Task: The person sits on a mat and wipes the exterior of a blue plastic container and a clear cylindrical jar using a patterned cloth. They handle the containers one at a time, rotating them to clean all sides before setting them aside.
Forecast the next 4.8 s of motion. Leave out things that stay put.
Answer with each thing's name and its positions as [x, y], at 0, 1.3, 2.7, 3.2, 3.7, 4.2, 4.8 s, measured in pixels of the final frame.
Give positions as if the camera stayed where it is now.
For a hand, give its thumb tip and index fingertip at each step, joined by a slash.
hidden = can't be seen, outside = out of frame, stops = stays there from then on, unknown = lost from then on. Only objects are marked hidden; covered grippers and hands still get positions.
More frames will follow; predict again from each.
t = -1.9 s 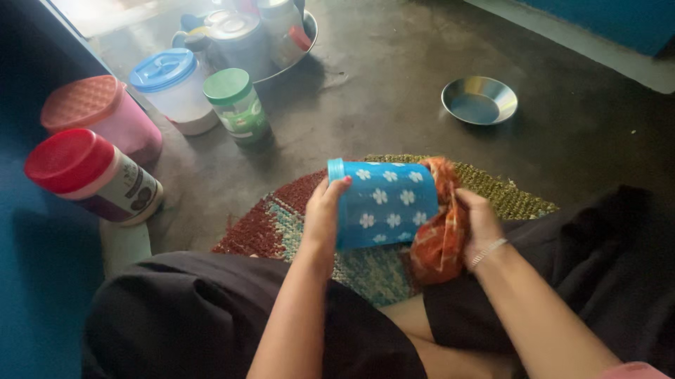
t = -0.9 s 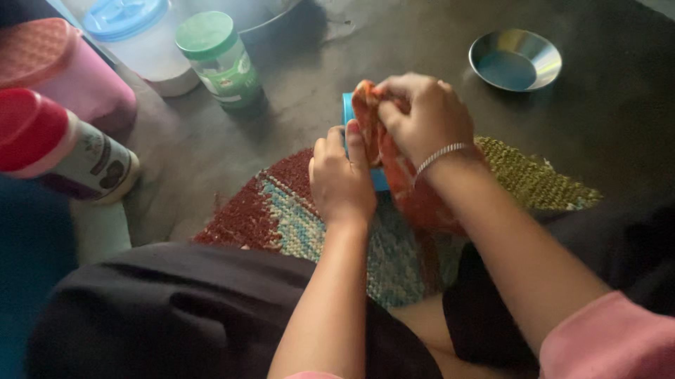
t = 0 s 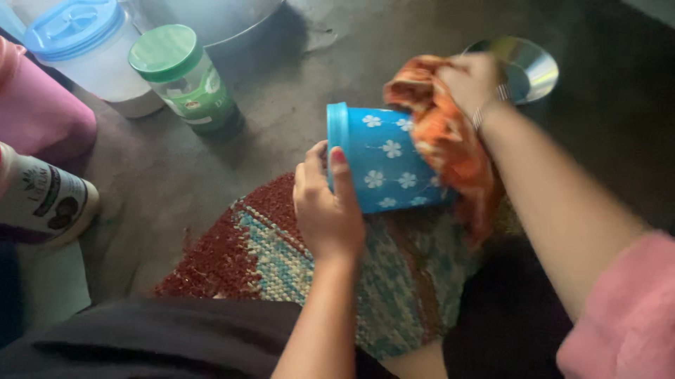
blue floral plastic container: [386, 159] [388, 196] outside outside outside outside outside
orange patterned cloth: [448, 142] [481, 203] stops
left hand: [336, 148]/[326, 142] [308, 186]/[333, 193] unknown
right hand: [443, 70]/[444, 76] [323, 247]/[347, 165] unknown

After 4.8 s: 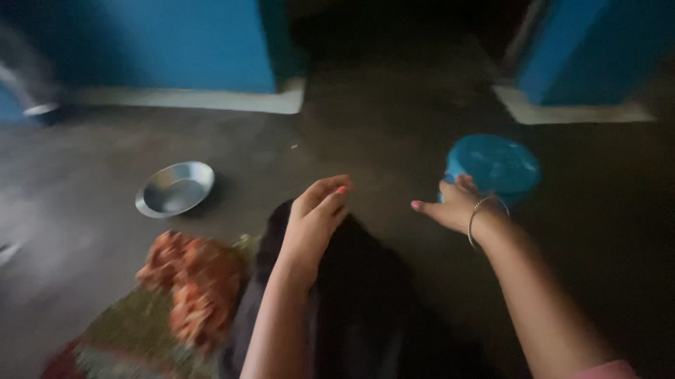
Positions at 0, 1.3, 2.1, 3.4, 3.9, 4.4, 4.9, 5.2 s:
orange patterned cloth: [195, 286] [191, 277] [219, 248] [249, 249] stops
clear jar with green label: outside outside outside outside [99, 378] outside outside outside
left hand: [339, 189]/[348, 178] outside outside outside [80, 366]/[6, 347] outside outside outside
right hand: [410, 205]/[444, 174] [202, 279]/[197, 270] [198, 278]/[200, 269] [236, 316]/[190, 268] outside/[106, 323] outside/[73, 343] outside/[69, 355] outside/[69, 353]

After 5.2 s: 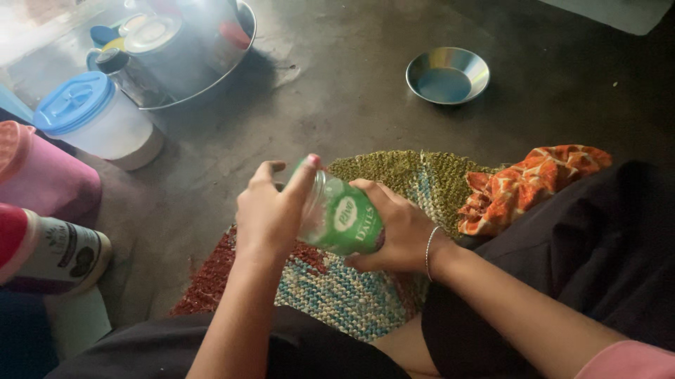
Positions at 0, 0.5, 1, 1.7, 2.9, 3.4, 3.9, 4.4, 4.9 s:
clear jar with green label: [340, 216] [365, 172] [386, 199] [345, 228] [387, 267] [387, 267] [389, 269] [385, 270] [392, 264]
green jar lid: [297, 184] [274, 188] [318, 231] [305, 243] stops
small plastic bag with orange contents: hidden [359, 177] [373, 195] [318, 229] [365, 250] [365, 249] [369, 249] [362, 247] [372, 253]
left hand: [313, 157]/[280, 168] [239, 152]/[268, 171] [312, 202]/[289, 211] [276, 174]/[317, 185] [347, 203]/[356, 220] [346, 199]/[357, 214] [351, 206]/[358, 217] [348, 202]/[353, 210] [349, 202]/[353, 210]
right hand: [347, 266]/[350, 182] [358, 220]/[384, 139] [360, 234]/[372, 154] [384, 227]/[407, 154] [354, 274]/[352, 255] [365, 267]/[351, 252] [356, 256]/[339, 243] [366, 270]/[350, 248] [378, 272]/[367, 251]

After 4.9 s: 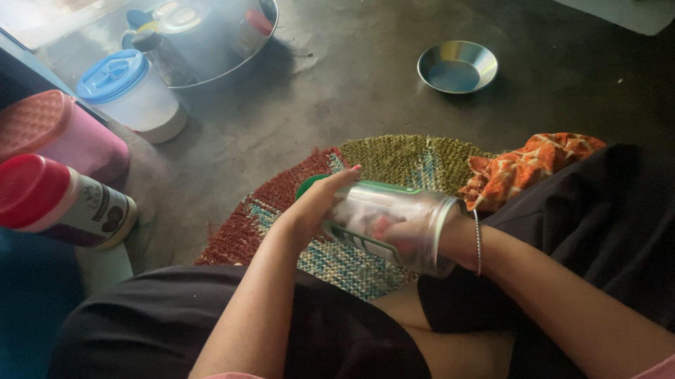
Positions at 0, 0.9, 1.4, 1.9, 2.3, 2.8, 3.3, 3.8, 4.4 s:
clear jar with green label: [390, 226] [390, 235] [387, 233] [417, 200] [402, 196] [387, 180] [384, 174] [383, 180] [380, 182]
small plastic bag with orange contents: [372, 219] [374, 227] [373, 227] [427, 193] [423, 204] [417, 186] [417, 184] [422, 184] [415, 190]
left hand: [354, 170]/[358, 183] [357, 173]/[357, 181] [356, 171]/[362, 189] [363, 158]/[367, 156] [346, 144]/[361, 158] [320, 124]/[346, 141] [327, 131]/[335, 142] [332, 139]/[335, 152] [323, 137]/[336, 162]
right hand: [376, 234]/[369, 219] [359, 240]/[345, 220] [363, 242]/[349, 217] [414, 165]/[389, 173] [417, 182]/[386, 176] [427, 163]/[377, 155] [411, 169]/[388, 162] [409, 179]/[394, 169] [401, 198]/[393, 175]

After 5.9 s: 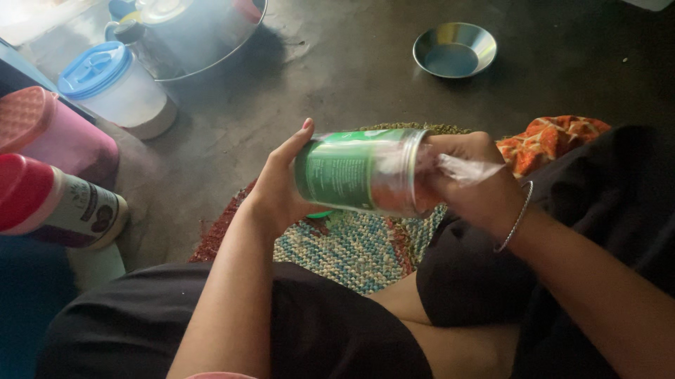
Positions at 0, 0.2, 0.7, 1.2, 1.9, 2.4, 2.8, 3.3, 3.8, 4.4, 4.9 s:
orange patterned cloth: [548, 142] [548, 142] [548, 142] [548, 142] [548, 142] [548, 142] [548, 142] [548, 142] [548, 142] [548, 142] [508, 156]
clear jar with green label: [364, 172] [359, 172] [351, 164] [346, 159] [344, 157] [248, 115] [266, 132] [253, 125] [241, 116] [249, 118] [239, 135]
small plastic bag with orange contents: [420, 174] [419, 173] [428, 159] [435, 150] [436, 149] [544, 83] [535, 84] [511, 90] [444, 34] [443, 48] [443, 48]
left hand: [305, 122]/[335, 144] [305, 120]/[341, 141] [296, 123]/[332, 141] [286, 119]/[324, 136] [286, 116]/[321, 132] [174, 113]/[226, 106] [197, 124]/[241, 122] [185, 125]/[225, 113] [171, 126]/[210, 115] [180, 125]/[214, 126] [165, 135]/[197, 143]
right hand: [412, 172]/[404, 166] [420, 172]/[404, 157] [436, 160]/[417, 133] [442, 147]/[428, 120] [442, 138]/[429, 120] [554, 93]/[540, 56] [546, 98]/[541, 53] [540, 74]/[518, 62] [457, 28]/[453, 17] [449, 139]/[475, 99] [474, 166]/[464, 154]

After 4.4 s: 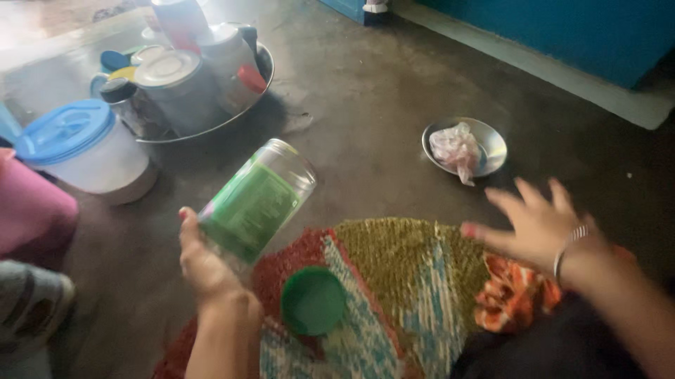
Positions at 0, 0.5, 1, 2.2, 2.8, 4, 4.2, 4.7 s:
orange patterned cloth: [519, 293] [522, 278] [455, 321] outside [535, 373] hidden hidden hidden
clear jar with green label: [257, 203] [244, 224] [233, 246] [305, 238] [219, 212] hidden hidden outside
left hand: [179, 211]/[216, 206] [158, 226]/[193, 227] [137, 255]/[171, 252] [190, 251]/[274, 219] [81, 240]/[188, 206] unknown
right hand: [466, 240]/[492, 197] [492, 273]/[479, 255] [538, 251]/[509, 235] [336, 243]/[295, 250] [454, 285]/[425, 258] unknown

